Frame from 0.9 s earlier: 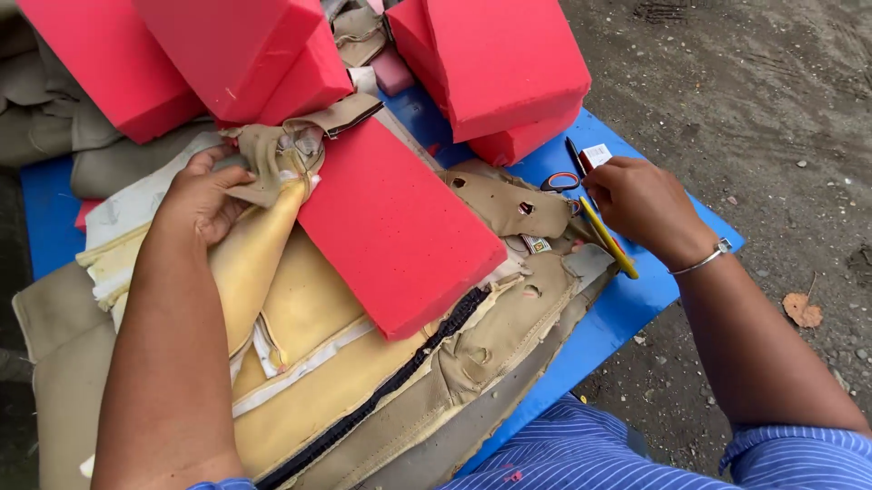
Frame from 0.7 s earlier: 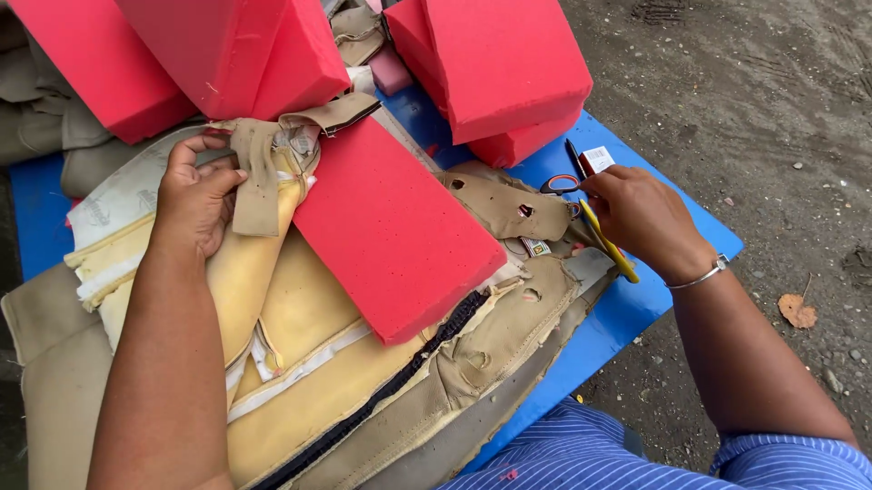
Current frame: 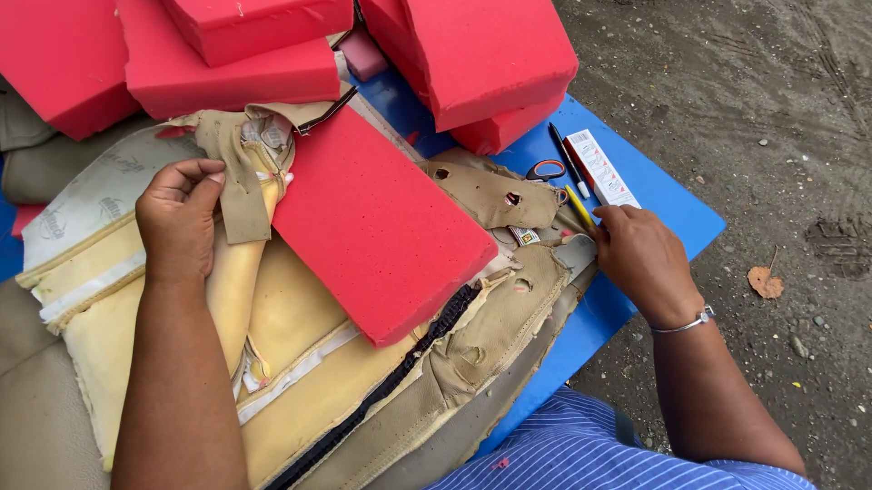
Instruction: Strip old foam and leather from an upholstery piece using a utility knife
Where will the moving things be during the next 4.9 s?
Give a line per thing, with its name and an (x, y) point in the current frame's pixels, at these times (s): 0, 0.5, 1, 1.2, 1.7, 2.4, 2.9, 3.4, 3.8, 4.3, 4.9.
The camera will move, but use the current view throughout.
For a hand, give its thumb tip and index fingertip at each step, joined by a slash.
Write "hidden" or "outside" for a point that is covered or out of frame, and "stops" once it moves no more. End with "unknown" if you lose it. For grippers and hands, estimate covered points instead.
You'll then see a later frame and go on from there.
yellow utility knife: (585, 218) (608, 183) (312, 149) (273, 139) (247, 124) (241, 149) (230, 158) (247, 160) (240, 155) (210, 136) (241, 160)
small beige leather strip: (240, 188) (239, 183) (249, 194) (248, 198) (258, 195) (267, 209) (276, 211) (270, 212) (269, 211) (261, 204) (272, 213)
foam-backed beige leather seat cover: (272, 313) (262, 319) (262, 322) (254, 326) (265, 318) stops
left hand: (220, 176)/(215, 168) (232, 177)/(212, 153) (245, 193)/(205, 137) (248, 196)/(202, 129) (252, 188)/(226, 157) (235, 158)/(247, 185) (244, 169)/(251, 188) (240, 170)/(244, 191) (237, 170)/(242, 191) (237, 170)/(242, 193) (244, 173)/(248, 193)
right hand: (597, 231)/(599, 217) (619, 217)/(617, 183) (337, 161)/(360, 145) (304, 150)/(312, 128) (292, 136)/(283, 120) (282, 156)/(249, 140) (280, 164)/(241, 152) (289, 166)/(265, 157) (276, 158)/(260, 146) (265, 147)/(240, 139) (289, 161)/(266, 156)

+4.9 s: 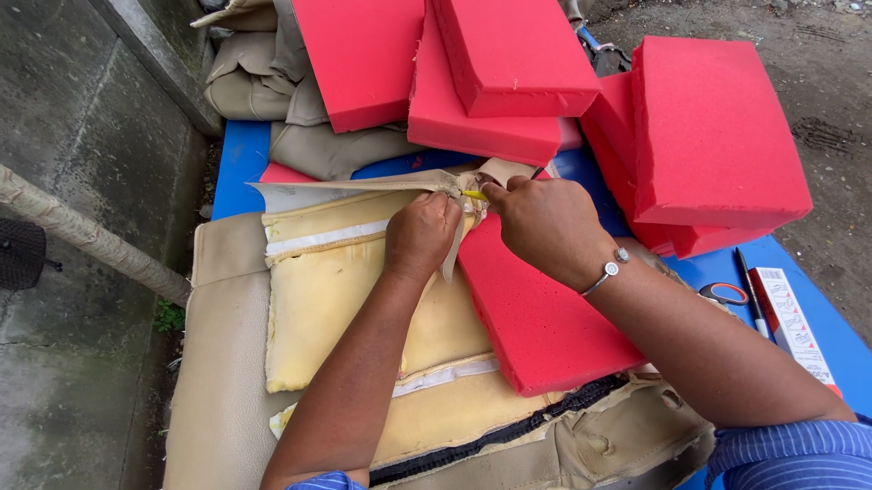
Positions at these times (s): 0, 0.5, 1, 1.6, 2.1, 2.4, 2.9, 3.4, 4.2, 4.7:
yellow utility knife: (477, 195) (509, 177) (499, 169) (507, 184) (493, 186) (495, 188) (505, 184) (508, 184) (505, 154) (774, 177)
small beige leather strip: (454, 238) (453, 230) (452, 226) (452, 230) (453, 234) (453, 235) (450, 228) (449, 233) (458, 214) (712, 219)
left hand: (450, 200)/(443, 215) (443, 201)/(445, 174) (450, 185)/(448, 163) (453, 196)/(443, 157) (456, 199)/(447, 157) (456, 202)/(449, 158) (446, 203)/(442, 159) (444, 206)/(437, 151) (453, 187)/(433, 134) (426, 215)/(402, 126)
right hand: (508, 207)/(487, 196) (531, 189)/(515, 178) (521, 180)/(514, 169) (514, 198)/(530, 193) (504, 199)/(516, 195) (499, 196)/(511, 195) (515, 196)/(520, 195) (518, 192)/(523, 188) (500, 193)/(500, 163) (746, 219)/(751, 198)

